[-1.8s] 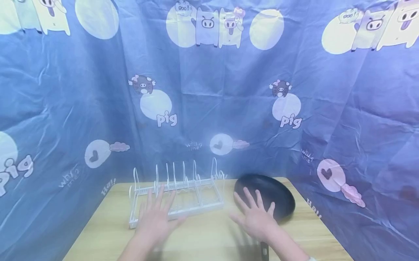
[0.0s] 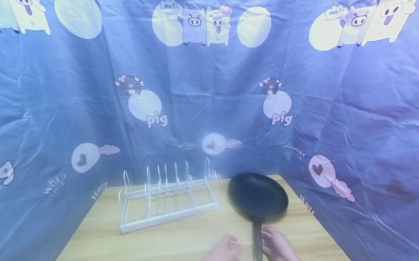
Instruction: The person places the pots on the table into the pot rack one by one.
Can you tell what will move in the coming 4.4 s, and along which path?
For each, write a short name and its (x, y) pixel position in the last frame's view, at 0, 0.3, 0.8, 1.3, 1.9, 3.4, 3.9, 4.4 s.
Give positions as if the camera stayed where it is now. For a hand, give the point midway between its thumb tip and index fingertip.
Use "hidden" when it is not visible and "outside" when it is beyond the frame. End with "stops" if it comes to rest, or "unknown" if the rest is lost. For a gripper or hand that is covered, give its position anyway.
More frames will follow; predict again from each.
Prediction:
black frying pan: (258, 197) (259, 197) (258, 197) (257, 196) (261, 195) (256, 187) (255, 182) (253, 175)
left hand: (246, 248) (263, 252) (264, 254) (264, 254) (260, 255) unknown

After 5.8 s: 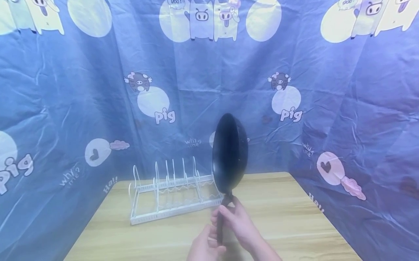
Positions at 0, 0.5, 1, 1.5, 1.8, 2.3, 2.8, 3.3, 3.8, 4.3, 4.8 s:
black frying pan: (230, 156) (218, 159) (214, 167) (212, 172) stops
left hand: (227, 243) (225, 244) (223, 245) (221, 245) (220, 244) (221, 241) (219, 243) (213, 246) (213, 241) (215, 241) (204, 224)
right hand: (224, 203) (217, 205) (213, 209) (213, 211) (212, 210) (214, 211) (209, 215) (211, 219) (210, 227) (224, 221) (252, 214)

